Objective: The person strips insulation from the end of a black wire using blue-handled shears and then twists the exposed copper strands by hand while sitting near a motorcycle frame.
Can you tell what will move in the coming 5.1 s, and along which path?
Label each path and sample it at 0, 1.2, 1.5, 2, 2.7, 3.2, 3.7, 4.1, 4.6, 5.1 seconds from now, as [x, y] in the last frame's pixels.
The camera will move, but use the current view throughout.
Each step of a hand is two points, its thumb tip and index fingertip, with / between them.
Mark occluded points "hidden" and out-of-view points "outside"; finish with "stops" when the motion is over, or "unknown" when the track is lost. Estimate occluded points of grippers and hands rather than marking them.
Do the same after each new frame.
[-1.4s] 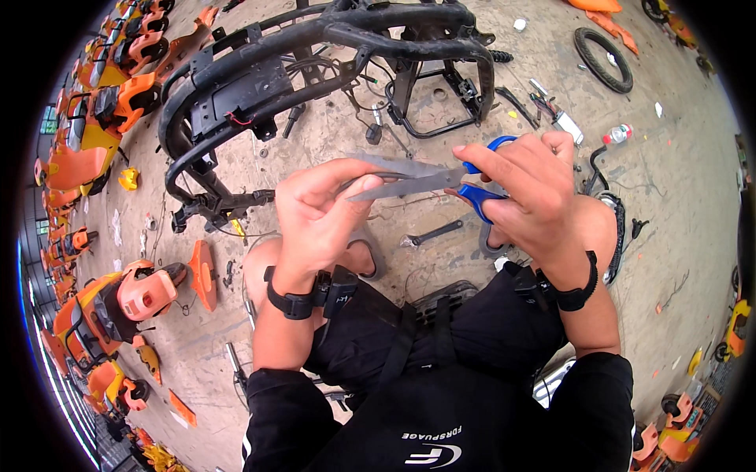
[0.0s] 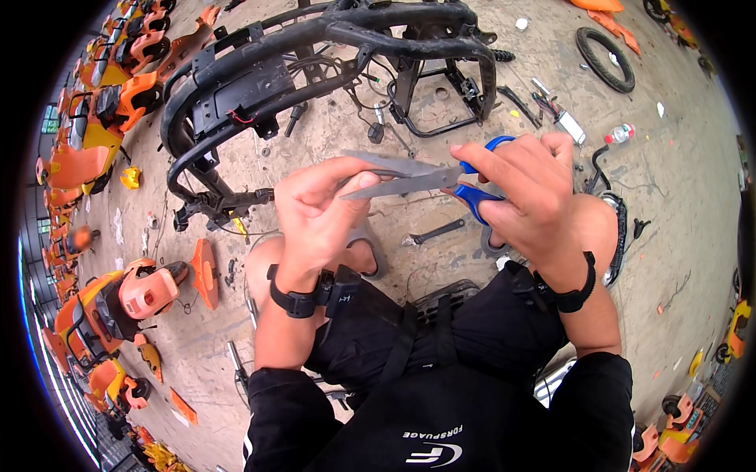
blue-handled shears: [449, 177] [436, 125] [426, 138] [444, 124] [461, 142] [516, 116] [499, 154] [457, 164] [454, 169] [450, 171]
short black wire: [384, 173] [391, 163] [415, 171] [409, 171] [412, 158] [440, 158] [412, 153] [403, 162] stops
left hand: [370, 182]/[378, 170] [378, 167]/[383, 165] [408, 184]/[410, 172] [405, 178]/[405, 170] [411, 159]/[417, 162] [427, 162]/[438, 166] [390, 161]/[396, 152] [378, 168]/[388, 165] stops
right hand: [471, 184]/[466, 154] [423, 181]/[424, 152] [419, 189]/[418, 157] [424, 167]/[425, 145] [436, 160]/[444, 135] [463, 146]/[475, 126] [467, 167]/[483, 110] [473, 177]/[464, 129] [477, 178]/[462, 139] [468, 184]/[461, 138]

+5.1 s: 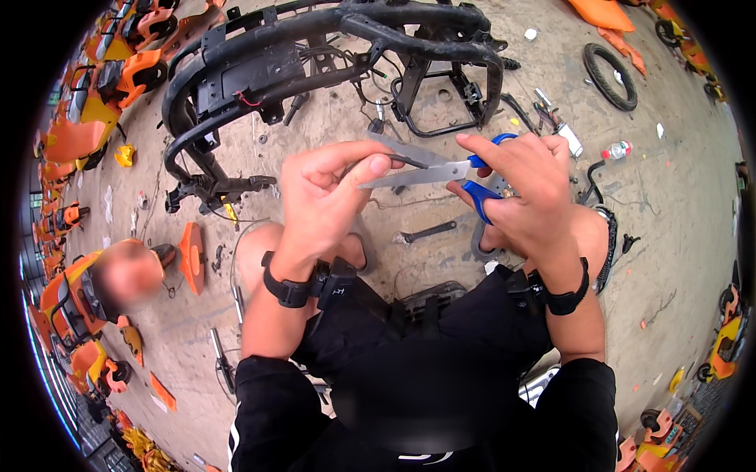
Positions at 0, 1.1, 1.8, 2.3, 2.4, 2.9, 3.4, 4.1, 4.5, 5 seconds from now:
blue-handled shears: [454, 172] [456, 170] [468, 160] [495, 154] [471, 148] [449, 126] [426, 143] [414, 143] [413, 132] [420, 136]
short black wire: [404, 159] [394, 160] [409, 144] [417, 146] [418, 149] [392, 134] [408, 148] [401, 158] [389, 162] [393, 169]
left hand: [382, 164]/[392, 155] [373, 156]/[387, 152] [384, 153]/[395, 147] [390, 143]/[401, 159] [391, 146]/[400, 162] [387, 136]/[383, 124] [402, 158]/[406, 141] [400, 164]/[404, 151] [385, 167]/[387, 157] [389, 173]/[395, 162]
right hand: [469, 186]/[468, 141] [475, 179]/[478, 149] [477, 174]/[487, 143] [458, 163]/[472, 127] [444, 167]/[457, 133] [437, 153]/[453, 130] [429, 162]/[440, 138] [418, 163]/[427, 139] [404, 170]/[412, 141] [407, 176]/[412, 152]

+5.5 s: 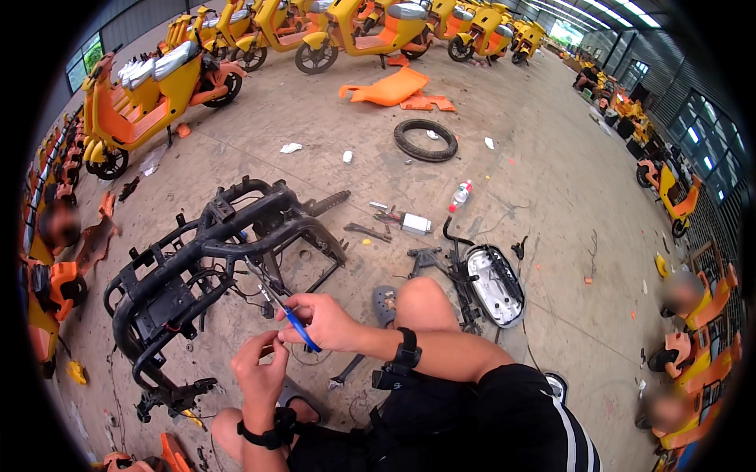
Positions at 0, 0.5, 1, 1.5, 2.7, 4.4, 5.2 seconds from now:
blue-handled shears: [280, 306] [276, 308] [277, 302] [288, 290] [290, 301] [328, 266] [314, 282]
short black wire: [275, 339] [271, 343] [272, 342] [274, 336] [274, 341] [301, 295] [293, 303]
left hand: [276, 342]/[274, 334] [270, 344]/[269, 340] [269, 342]/[269, 340] [274, 344]/[275, 342] [264, 341]/[278, 341] [312, 307]/[298, 283] [297, 312]/[290, 293]
right hand: [283, 337]/[280, 319] [280, 345]/[276, 322] [280, 341]/[277, 322] [281, 329]/[277, 312] [284, 340]/[281, 321] [313, 300]/[312, 274] [299, 315]/[295, 289]

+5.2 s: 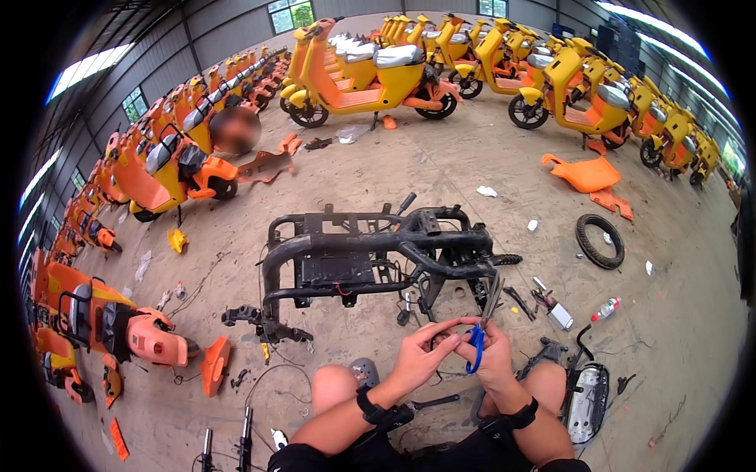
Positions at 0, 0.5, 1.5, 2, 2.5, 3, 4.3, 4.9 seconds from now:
blue-handled shears: [482, 326] [492, 321] [491, 320] [472, 324] [479, 335] [451, 343] stops
short black wire: [455, 332] [449, 332] [451, 331] [437, 332] [443, 342] [434, 333] stops
left hand: [455, 340]/[456, 322] [441, 335]/[444, 332] [440, 334]/[439, 336] [427, 330]/[427, 328] [431, 340]/[438, 337] [421, 328]/[427, 328] stops
right hand: [455, 344]/[462, 322] [463, 341]/[469, 319] [462, 338]/[467, 324] [448, 346]/[451, 331] [452, 354]/[460, 332] [453, 356]/[462, 323] [469, 350]/[467, 328] [468, 347]/[465, 328]

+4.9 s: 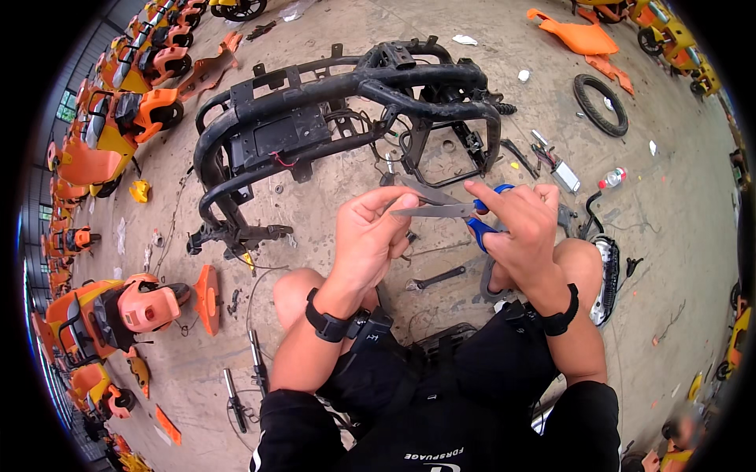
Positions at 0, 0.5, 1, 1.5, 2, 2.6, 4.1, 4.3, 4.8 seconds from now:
blue-handled shears: [461, 210] [461, 208] [460, 209] [431, 204] [457, 206] stops
short black wire: [423, 202] [421, 199] [412, 200] [385, 201] [421, 196] [416, 197] [421, 200] [422, 200] [423, 194]
left hand: [410, 198]/[418, 197] [406, 198]/[417, 193] [402, 197]/[412, 196] [381, 193]/[385, 200] [403, 195]/[410, 194] [403, 197]/[409, 193] [409, 198]/[416, 204] stops
right hand: [479, 213]/[474, 186] [481, 211]/[476, 185] [480, 220]/[470, 195] [455, 217]/[459, 199] [451, 239]/[471, 191] [461, 233]/[467, 193] [468, 230]/[472, 192] [472, 228]/[476, 200] [454, 244]/[470, 204]

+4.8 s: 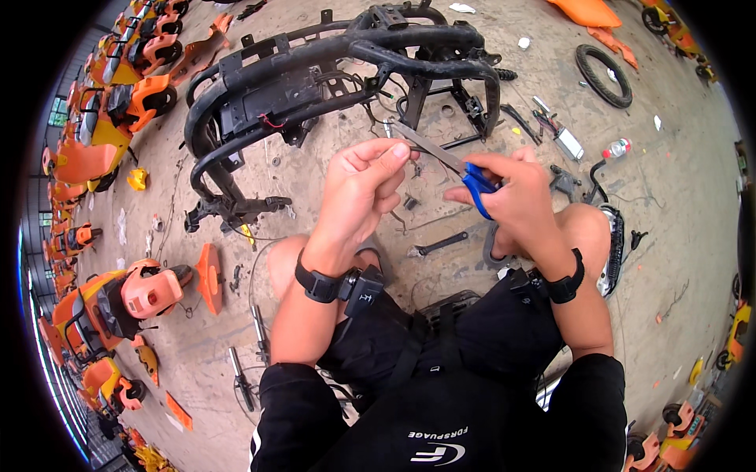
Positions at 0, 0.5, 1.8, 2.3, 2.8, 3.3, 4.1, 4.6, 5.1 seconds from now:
blue-handled shears: [458, 168] [502, 133] [448, 172] [447, 172] [458, 169] [454, 175] [457, 169] [486, 143] [455, 168]
short black wire: [417, 149] [423, 157] [416, 161] [415, 164] [416, 158] [418, 166] [417, 164] [423, 164] [418, 159]
left hand: [402, 148]/[414, 154] [402, 150]/[411, 164] [401, 153]/[412, 158] [402, 159]/[408, 158] stops
right hand: [453, 202]/[469, 161] [465, 163]/[468, 135] [452, 199]/[454, 150] [459, 189]/[458, 154] [473, 181]/[471, 150] [463, 188]/[466, 153] [459, 194]/[468, 159] [457, 190]/[463, 145] [461, 198]/[461, 147]

